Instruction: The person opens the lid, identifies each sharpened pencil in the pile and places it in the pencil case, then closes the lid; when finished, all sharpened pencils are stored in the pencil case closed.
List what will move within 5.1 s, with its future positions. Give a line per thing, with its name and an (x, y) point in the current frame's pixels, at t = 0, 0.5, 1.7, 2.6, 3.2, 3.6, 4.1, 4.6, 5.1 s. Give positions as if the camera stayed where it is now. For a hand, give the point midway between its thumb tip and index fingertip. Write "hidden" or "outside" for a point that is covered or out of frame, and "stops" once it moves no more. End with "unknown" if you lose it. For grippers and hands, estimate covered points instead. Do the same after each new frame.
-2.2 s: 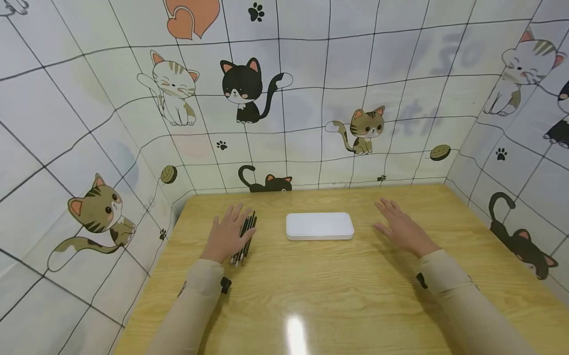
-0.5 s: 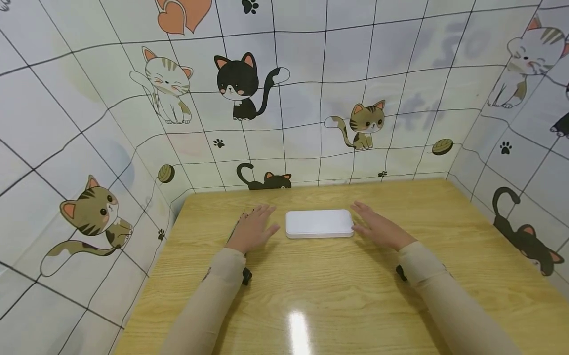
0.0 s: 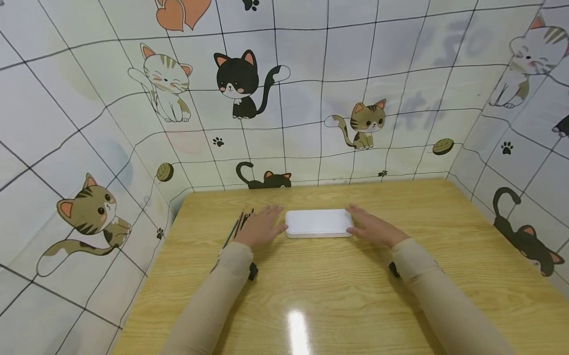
left hand: (289, 217) (296, 222) stops

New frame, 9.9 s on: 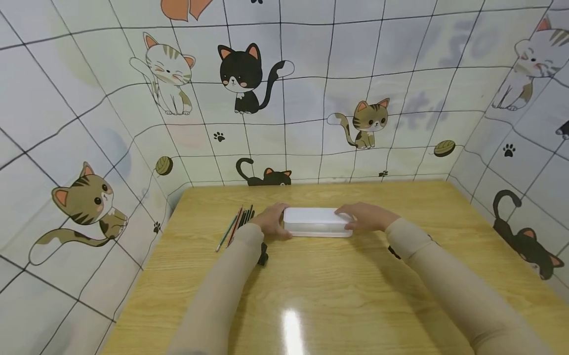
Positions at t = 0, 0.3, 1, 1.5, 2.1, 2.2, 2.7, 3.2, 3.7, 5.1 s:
right hand: (343, 220) (345, 219) (345, 209) (347, 199) (346, 194) (346, 193) (345, 185) (344, 185) (346, 182) (345, 222)

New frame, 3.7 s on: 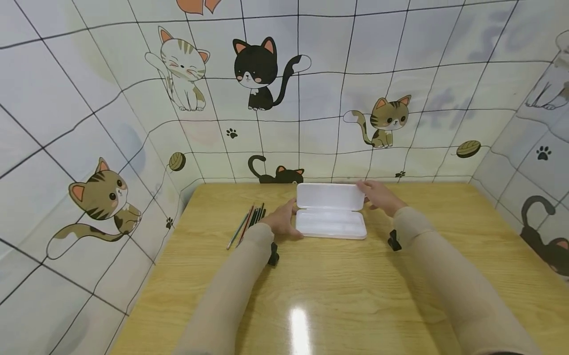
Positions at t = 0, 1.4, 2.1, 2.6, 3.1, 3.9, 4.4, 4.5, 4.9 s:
black pencil: (260, 221) (260, 221) (260, 221) (260, 221) (260, 221) (258, 241) stops
left hand: (306, 216) (306, 218) (300, 214) (280, 211) (258, 208) (269, 209) (276, 207) (278, 208) (283, 209)
right hand: (361, 183) (359, 224) stops

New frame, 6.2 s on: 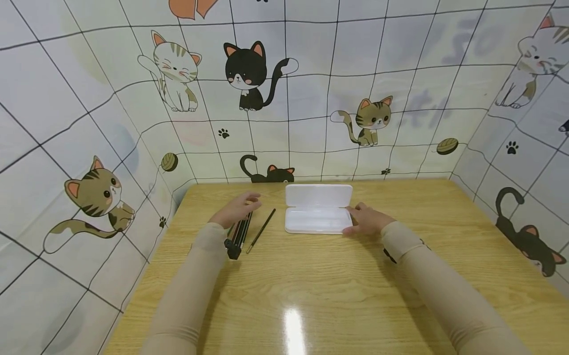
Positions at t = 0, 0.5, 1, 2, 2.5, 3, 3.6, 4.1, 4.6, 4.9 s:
black pencil: (246, 227) (247, 226) (247, 227) (257, 227) stops
left hand: (265, 199) (265, 200) (267, 203) (276, 206) (257, 199) (258, 202) (266, 206) (263, 200) (247, 202) (248, 205)

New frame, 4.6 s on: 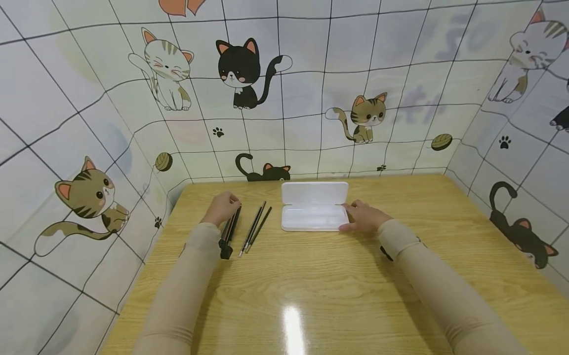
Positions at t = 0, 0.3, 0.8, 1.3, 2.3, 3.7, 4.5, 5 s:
dark sharpened pencil: (234, 227) (234, 227) (234, 228) (238, 228) (243, 224) (242, 226) (241, 224) (246, 218)
left hand: (243, 201) (244, 204) (248, 206) (253, 208) (251, 210) (248, 213) (248, 214) (253, 208)

